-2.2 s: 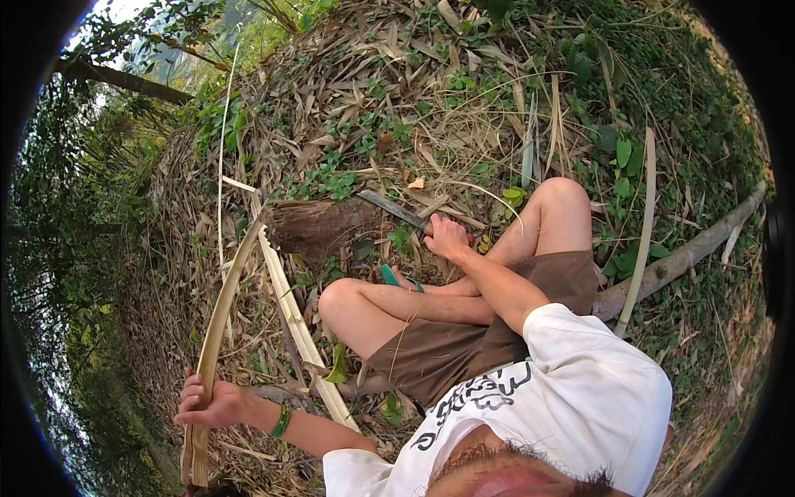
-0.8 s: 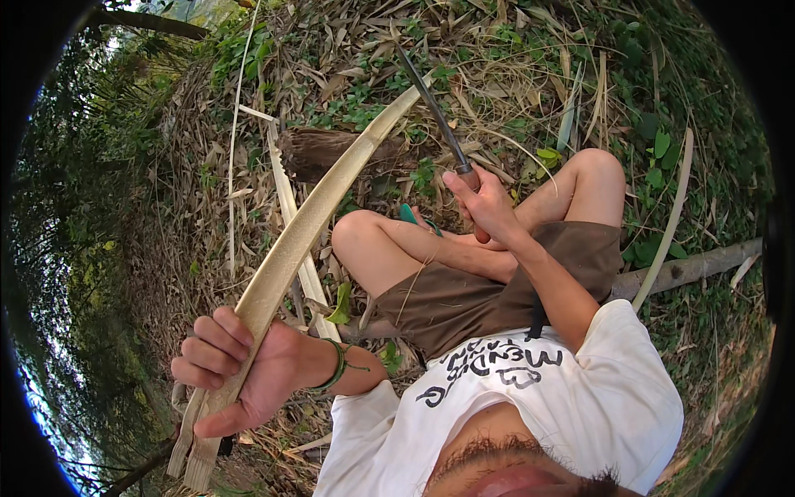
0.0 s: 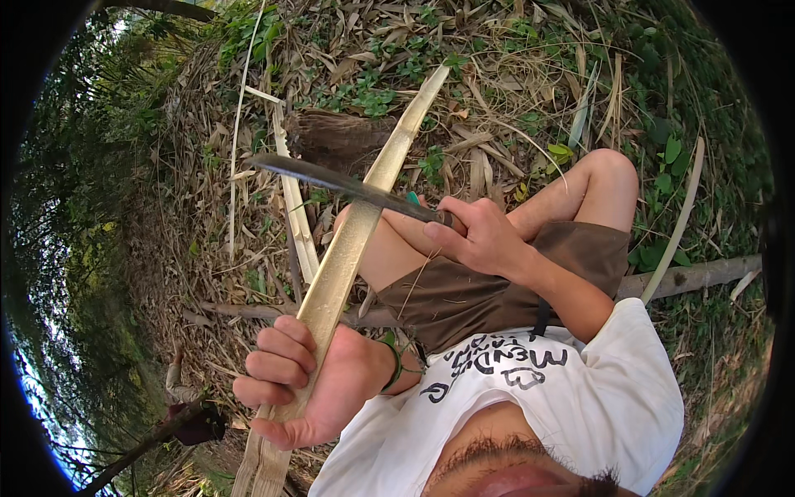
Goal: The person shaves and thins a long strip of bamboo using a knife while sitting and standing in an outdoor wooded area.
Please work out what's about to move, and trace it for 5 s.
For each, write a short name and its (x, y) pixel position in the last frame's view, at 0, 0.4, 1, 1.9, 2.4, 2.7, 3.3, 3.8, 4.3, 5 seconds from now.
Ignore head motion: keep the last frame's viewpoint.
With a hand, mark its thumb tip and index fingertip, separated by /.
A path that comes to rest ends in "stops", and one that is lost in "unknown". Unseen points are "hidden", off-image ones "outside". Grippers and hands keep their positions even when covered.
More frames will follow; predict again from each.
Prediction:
wide split bamboo strip with dark outer skin: (348, 248) (349, 242) (324, 216) (317, 218) (319, 213) (319, 217) (306, 250) (286, 175) (270, 72) hidden
long knife with reddish wooden handle: (366, 193) (370, 192) (392, 142) (366, 170) (417, 115) (406, 139) (386, 92) (349, 27) outside hidden
left hand: (255, 426)/(287, 396) (257, 419)/(289, 392) (224, 342)/(261, 334) (222, 328)/(259, 321) (224, 324)/(260, 316) (224, 322)/(259, 317) (225, 381)/(252, 360) (366, 288)/(361, 278) (403, 272)/(388, 284) (388, 285)/(390, 287)
right hand: (430, 221)/(455, 223) (437, 202)/(461, 206) (426, 177)/(451, 187) (418, 177)/(442, 185) (439, 148)/(459, 162) (444, 157)/(465, 169) (366, 130)/(383, 135) (309, 63)/(326, 60) outside unknown

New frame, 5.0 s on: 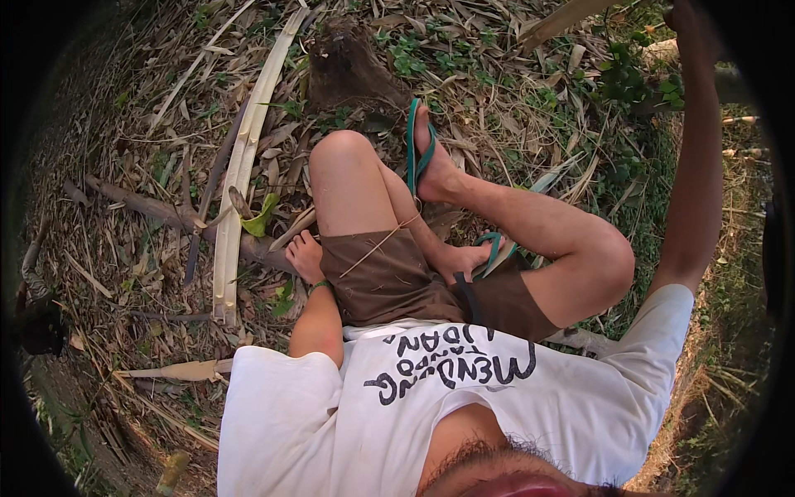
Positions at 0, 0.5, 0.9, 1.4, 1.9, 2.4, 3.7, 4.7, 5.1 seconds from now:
wide split bamboo strip with dark outer skin: hidden hidden hidden outside outside (619, 34) outside hidden hidden
long knife with reddish wooden handle: hidden hidden hidden outside (614, 64) (676, 128) (679, 75) hidden hidden
left hand: (303, 235)/(304, 237) (310, 245)/(307, 241) (332, 245)/(311, 246) (338, 237)/(312, 244) (476, 408)/(460, 416) (153, 294)/(224, 310) outside/(290, 5) unknown

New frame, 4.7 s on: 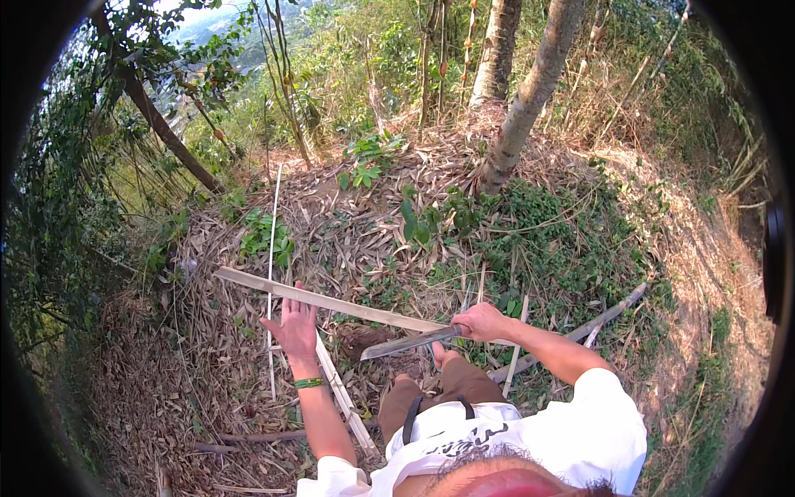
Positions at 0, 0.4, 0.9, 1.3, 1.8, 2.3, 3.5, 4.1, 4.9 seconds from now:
wide split bamboo strip with dark outer skin: (338, 306) (356, 336) (366, 328) (376, 318) (385, 314) (395, 305) (402, 334) (380, 351) (420, 369)
long knife with reddish wooden handle: (420, 339) (418, 353) (449, 353) (479, 348) (497, 325) (516, 312) (459, 310) (423, 308) (406, 354)
left hand: (259, 324)/(289, 290) (246, 318)/(269, 313) (284, 323)/(290, 338) (327, 317)/(332, 333) (350, 313)/(357, 326) (383, 303)/(381, 311) (387, 337)/(387, 346) (387, 387)/(377, 360) (446, 420)/(431, 405)
right hand: (466, 332)/(464, 327) (459, 347)/(460, 342) (485, 364)/(484, 358) (500, 372)/(504, 367) (514, 351)/(520, 347) (519, 340)/(523, 340) (462, 327)/(469, 331) (426, 310)/(426, 322) (432, 358)/(430, 359)

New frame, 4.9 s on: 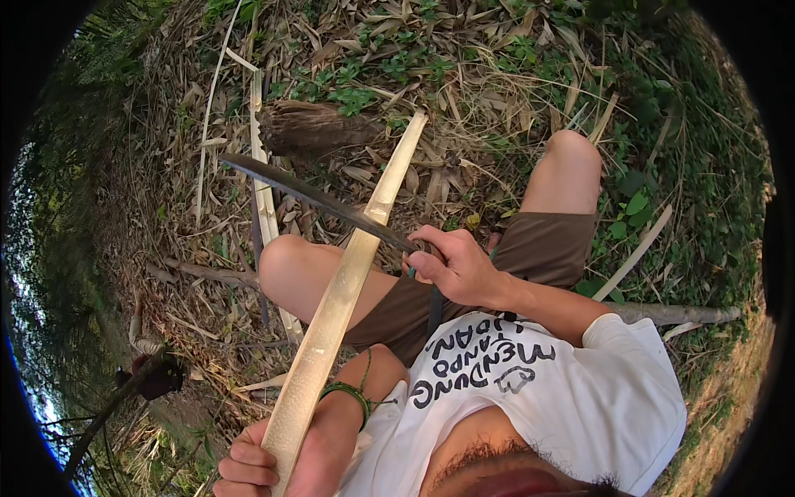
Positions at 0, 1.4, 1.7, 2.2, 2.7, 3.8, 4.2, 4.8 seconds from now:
wide split bamboo strip with dark outer skin: (344, 292) (260, 293) (261, 284) (256, 280) (242, 278) (171, 96) outside (161, 4)
long knife with reddish wooden handle: (342, 211) (360, 194) (388, 158) (410, 139) (434, 122) (405, 126) (416, 124) (422, 128)
left hand: outside (166, 486)/(160, 428) (173, 480)/(160, 416) (168, 474)/(154, 411) (156, 456)/(146, 391) unknown
right hand: (412, 254)/(414, 248) (402, 214)/(423, 220) (420, 187)/(443, 204) (431, 164)/(449, 183) (447, 141)/(463, 167) (420, 145)/(417, 177) (423, 139)/(415, 169) (426, 138)/(418, 167)

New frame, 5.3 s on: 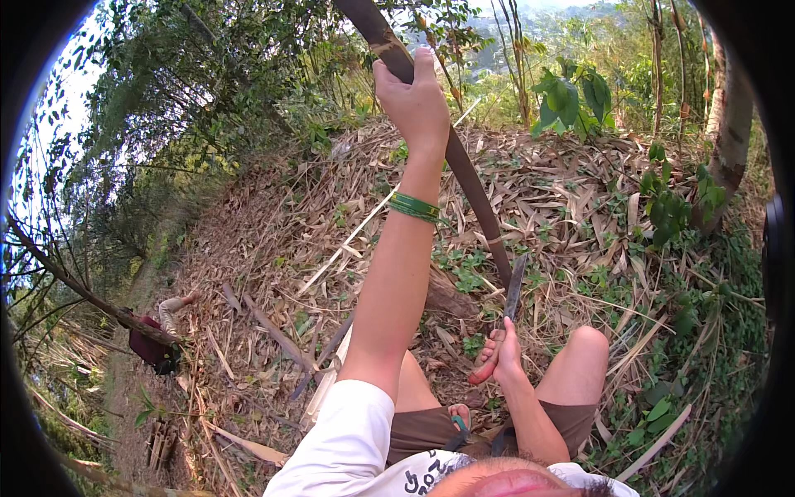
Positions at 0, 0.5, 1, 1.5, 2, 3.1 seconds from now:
wide split bamboo strip with dark outer skin: (455, 154) (461, 160) (390, 229) (339, 284) (330, 285) (439, 241)
long knife with reddish wooden handle: (511, 311) (512, 305) (494, 317) (483, 316) (477, 318) (580, 213)
left hand: (421, 50)/(408, 66) (420, 49)/(404, 64) (275, 147)/(274, 159) (203, 244)/(212, 251) (183, 271)/(217, 257) (280, 283)/(291, 286)
right hand: (509, 317)/(496, 334) (508, 317)/(493, 334) (493, 326)/(481, 344) (482, 329)/(474, 350) (481, 340)/(487, 363) (545, 202)/(551, 210)

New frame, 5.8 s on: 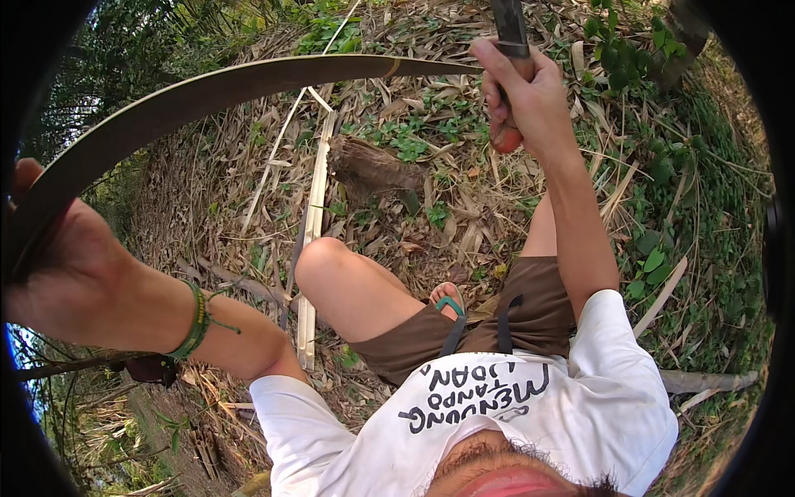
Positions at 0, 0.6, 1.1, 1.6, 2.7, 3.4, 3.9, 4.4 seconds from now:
wide split bamboo strip with dark outer skin: hidden (341, 226) (354, 232) (342, 223) (346, 214) (340, 227) (348, 231) (366, 227)
long knife with reddish wooden handle: (513, 43) (360, 221) (383, 223) (439, 177) (468, 161) (441, 184) (402, 198) (384, 217)
right hand: (473, 58)/(479, 72) (417, 265)/(433, 264) (433, 251)/(457, 258) (456, 211)/(477, 234) (477, 186)/(494, 212) (458, 221)/(474, 241) (440, 223)/(468, 241) (442, 227)/(461, 248)

